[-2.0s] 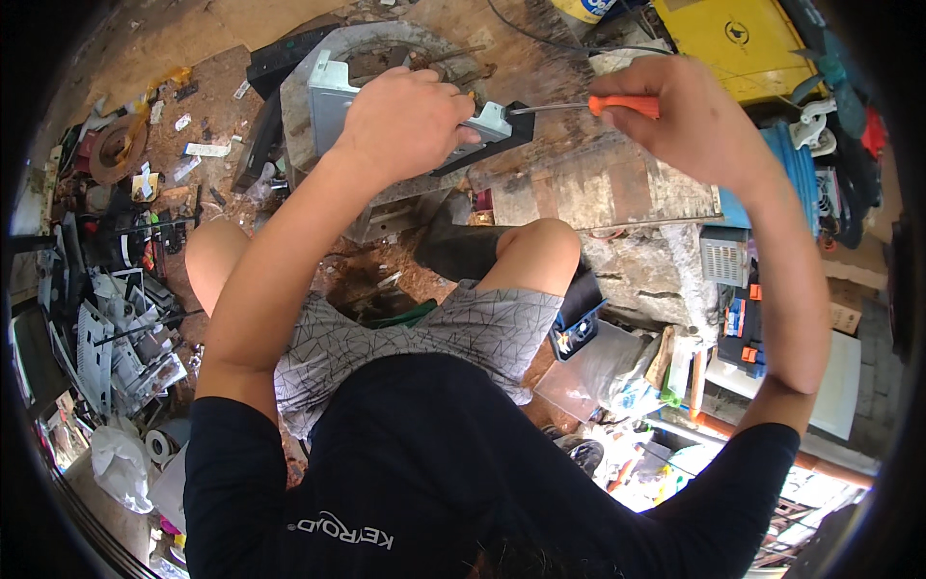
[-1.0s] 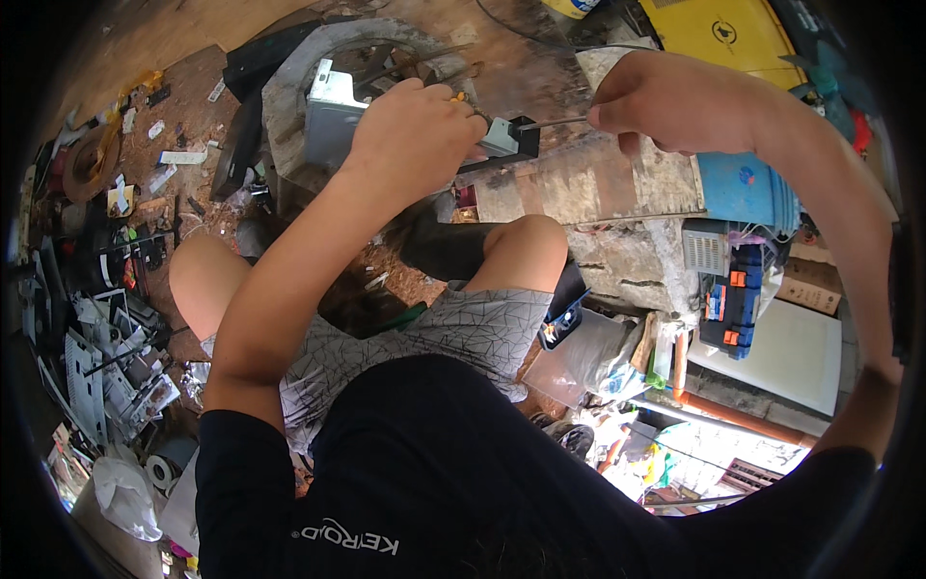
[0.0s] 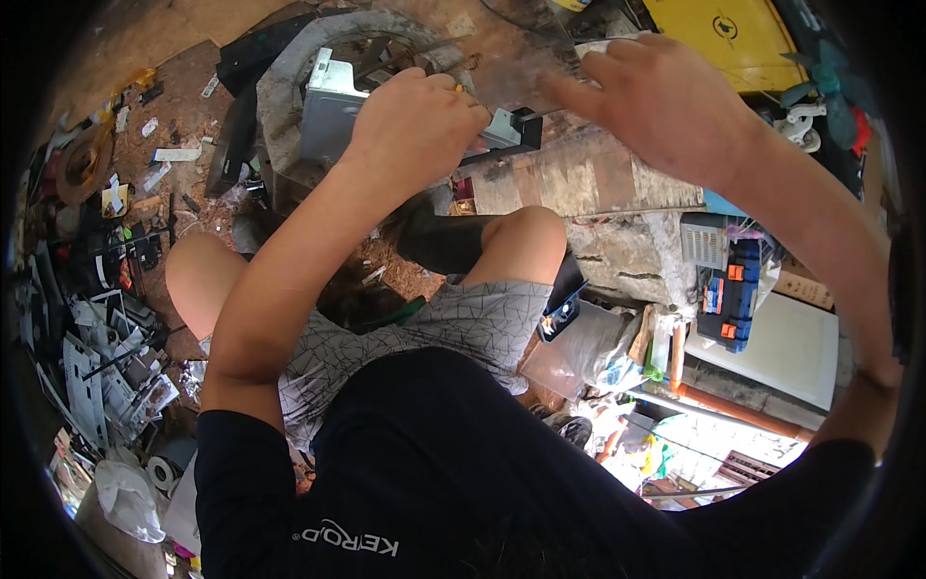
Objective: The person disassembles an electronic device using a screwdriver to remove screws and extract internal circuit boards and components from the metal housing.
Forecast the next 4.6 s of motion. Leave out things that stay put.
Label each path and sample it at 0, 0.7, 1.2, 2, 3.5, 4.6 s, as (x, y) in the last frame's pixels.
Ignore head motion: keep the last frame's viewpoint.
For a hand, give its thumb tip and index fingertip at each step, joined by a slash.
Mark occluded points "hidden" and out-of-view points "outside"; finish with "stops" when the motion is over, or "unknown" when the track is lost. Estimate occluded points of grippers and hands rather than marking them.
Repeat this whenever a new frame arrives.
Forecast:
orange-handled screwdriver: (597, 102) (595, 90) (594, 99) (600, 99) (515, 109) (566, 110)
long black plastic front panel: (503, 149) (503, 146) (493, 149) (489, 150) (474, 156) (484, 144)
left hand: (475, 144)/(460, 127) (474, 142)/(458, 126) (469, 138)/(456, 119) (465, 139)/(447, 119) (460, 139)/(435, 116) (460, 135)/(431, 111)
right hand: (618, 116)/(574, 78) (608, 93)/(584, 59) (621, 99)/(593, 57) (616, 101)/(581, 33) (511, 120)/(513, 74) (541, 101)/(544, 83)

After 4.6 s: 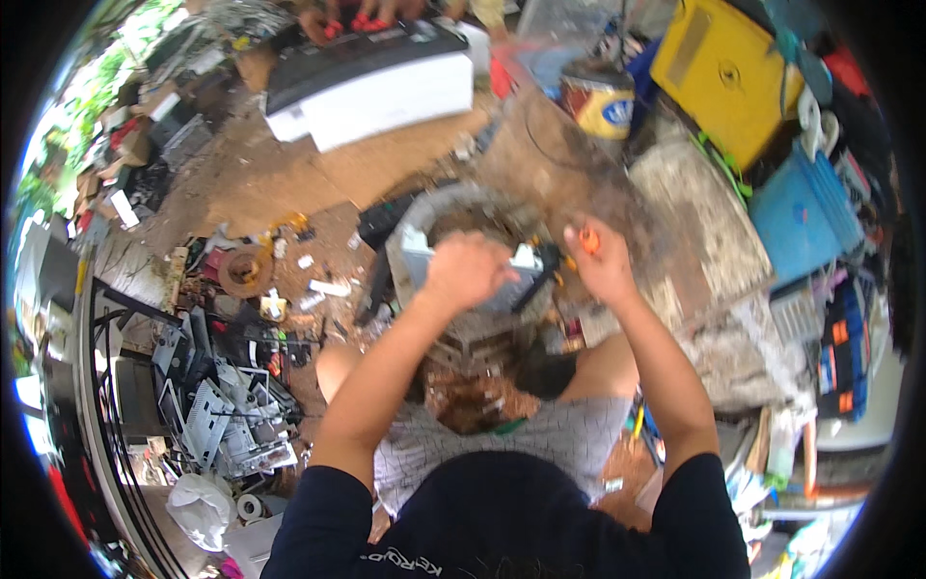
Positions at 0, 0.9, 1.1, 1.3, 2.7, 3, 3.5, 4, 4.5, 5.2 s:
orange-handled screwdriver: (589, 239) (632, 239) (669, 248) (656, 252) (631, 288) (634, 233) (643, 255) (645, 330) (642, 340) (638, 341)
grey metal chassis plate: (466, 278) (448, 252) (419, 252) (440, 286) (455, 311) (454, 313) (461, 313) (461, 318) (461, 326) (446, 322)
long black plastic front panel: (535, 281) (574, 251) (585, 258) (584, 269) (564, 302) (555, 265) (567, 291) (587, 338) stops
small blue circuit board with cables: hidden (533, 268) (532, 265) (541, 278) (525, 312) (525, 313) (524, 316) (546, 345) (550, 338) (549, 335)
left hand: (515, 277)/(495, 263) (430, 229)/(413, 219) (386, 233)/(373, 225) (435, 301)/(427, 283) (482, 337)/(452, 297) (484, 339)/(456, 296) (475, 307)/(458, 288) (486, 281)/(469, 264) (475, 278)/(460, 269) (474, 282)/(457, 276)
right hand: (565, 238)/(569, 223) (603, 254)/(614, 224) (641, 270)/(648, 242) (627, 280)/(638, 244) (599, 299)/(608, 275) (593, 248)/(605, 232) (616, 263)/(610, 244) (632, 332)/(627, 314) (629, 341)/(626, 318) (620, 343)/(617, 322)

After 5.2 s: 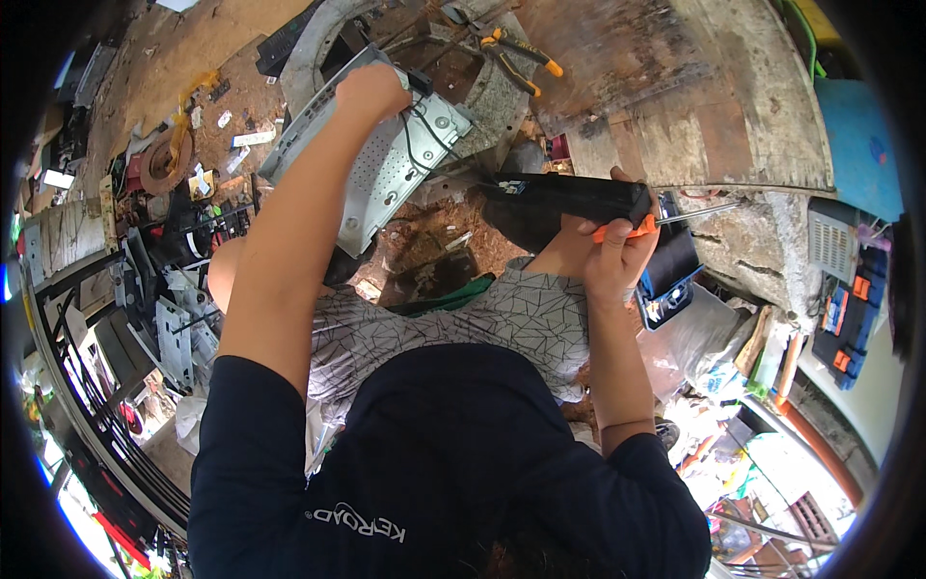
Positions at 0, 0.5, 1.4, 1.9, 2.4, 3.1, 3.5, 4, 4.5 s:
orange-handled screwdriver: (658, 223) (659, 226) (880, 370) (869, 400) (871, 328) (827, 280) (807, 400) (574, 299) (469, 216)
grey metal chassis plate: (376, 153) (370, 150) (370, 138) (373, 136) (213, 136) (114, 333) hidden hidden hidden
long black plastic front panel: (573, 195) (574, 195) (832, 159) (847, 241) (800, 169) (651, 149) (657, 180) (359, 179) (385, 226)
small blue circuit board with cables: (511, 187) (516, 184) hidden hidden hidden hidden (466, 102) (297, 96) (376, 138)
left hand: (406, 97)/(382, 92) (400, 96)/(391, 94) (414, 158)/(358, 101) (332, 152)/(275, 183) (199, 236)/(205, 221) (116, 370)/(124, 355) (251, 330)/(333, 274) (274, 138)/(362, 120) (338, 160)/(406, 167)

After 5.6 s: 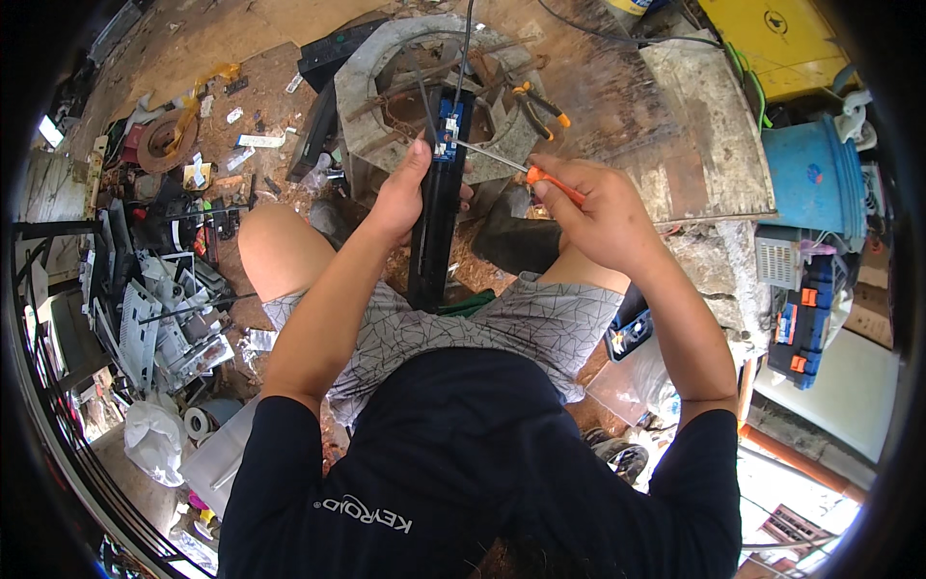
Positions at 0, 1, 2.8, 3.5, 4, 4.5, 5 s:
orange-handled screwdriver: (530, 172) (506, 169) (469, 134) (463, 126) (491, 89) (521, 181) (447, 166)
long black plastic front panel: (438, 203) (427, 218) (430, 218) (429, 219) (424, 211) (428, 211) (431, 222)
small blue circuit board with cables: (449, 132) (440, 152) (439, 148) (441, 148) (429, 139) (434, 144) (432, 127)
left hand: (419, 139)/(452, 140) (417, 145)/(432, 131) (412, 130)/(455, 150) (417, 130)/(456, 152) (405, 125)/(446, 145) (409, 130)/(447, 149) (404, 133)/(438, 149)
right hand: (545, 186)/(537, 169) (512, 176)/(511, 175) (495, 137)/(466, 122) (484, 124)/(457, 84) (538, 101)/(517, 78) (495, 190)/(502, 152) (431, 163)/(434, 151)

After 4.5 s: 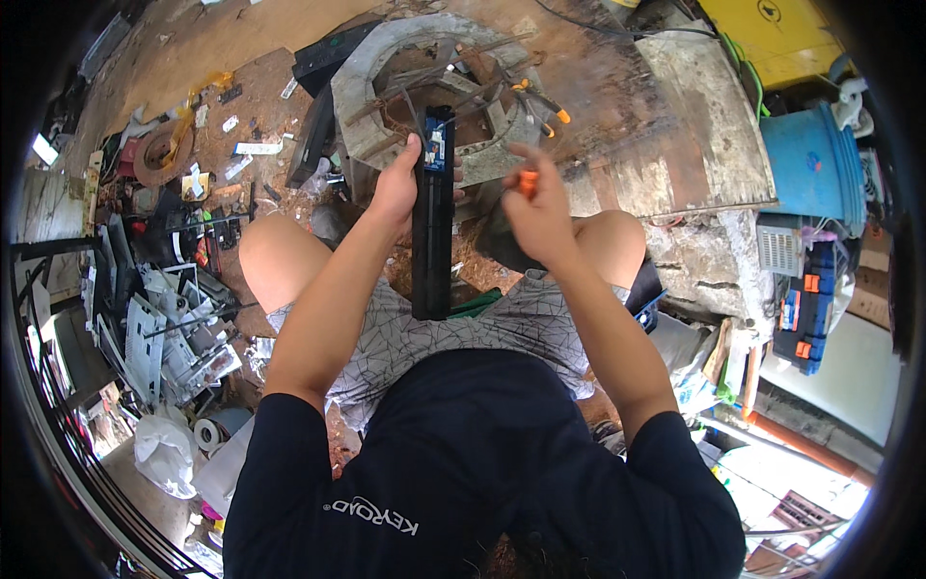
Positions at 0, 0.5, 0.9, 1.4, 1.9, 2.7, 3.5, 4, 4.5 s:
orange-handled screwdriver: (525, 181) (450, 168) (433, 168) (503, 163) (524, 139) (511, 121) (506, 107) (502, 97) (498, 92)
long black plastic front panel: (433, 214) (436, 225) (433, 233) (425, 210) (427, 209) (430, 218) (424, 218) (431, 236) (427, 238)
small blue circuit board with cables: (435, 146) (433, 129) (412, 134) (417, 136) (423, 139) (445, 156) (432, 149) (452, 169) (450, 176)
left hand: (410, 134)/(448, 151) (405, 136)/(439, 151) (387, 129)/(422, 145) (385, 127)/(437, 125) (391, 130)/(442, 135) (412, 135)/(459, 162) (402, 129)/(450, 158) (424, 145)/(469, 178) (421, 148)/(468, 190)
right hand: (499, 190)/(505, 152) (434, 166)/(437, 153) (425, 156)/(435, 148) (479, 144)/(491, 118) (545, 161)/(528, 132) (530, 121)/(528, 112) (532, 115)/(539, 112) (519, 102)/(517, 86) (517, 89)/(524, 80)

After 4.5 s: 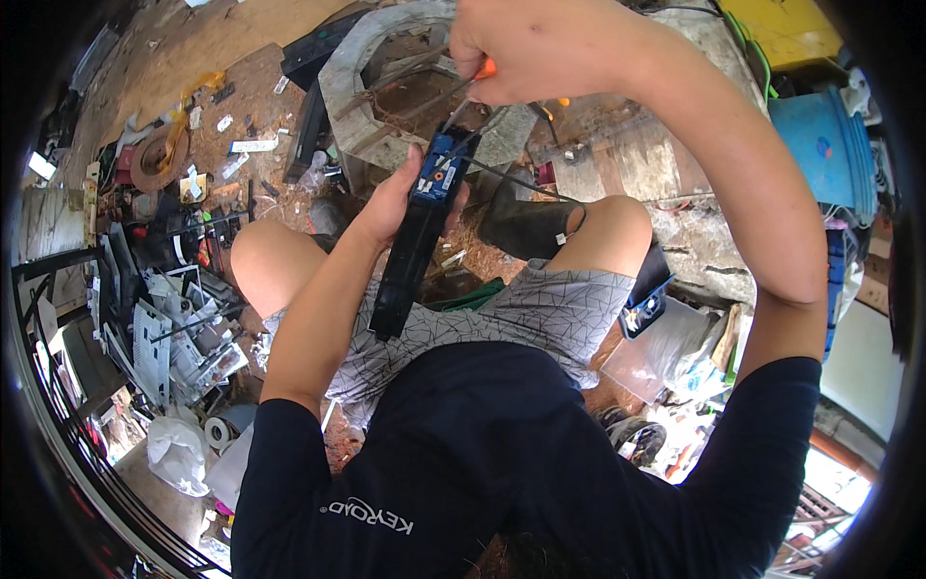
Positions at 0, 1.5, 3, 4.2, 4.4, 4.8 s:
orange-handled screwdriver: (479, 80) (503, 118) hidden hidden hidden (692, 259)
long black plastic front panel: (420, 233) (416, 220) (366, 178) hidden hidden hidden
small blue circuit board with cables: (440, 168) (488, 210) hidden hidden hidden hidden
left hand: (407, 141)/(460, 181) (410, 142)/(447, 147) (322, 130)/(356, 125) (415, 276)/(412, 264) (428, 264)/(419, 255) (442, 244)/(435, 248)
right hand: (499, 75)/(508, 64) (512, 120)/(507, 97) (464, 253)/(460, 241) (497, 263)/(488, 255) (564, 254)/(549, 229) (675, 248)/(700, 248)

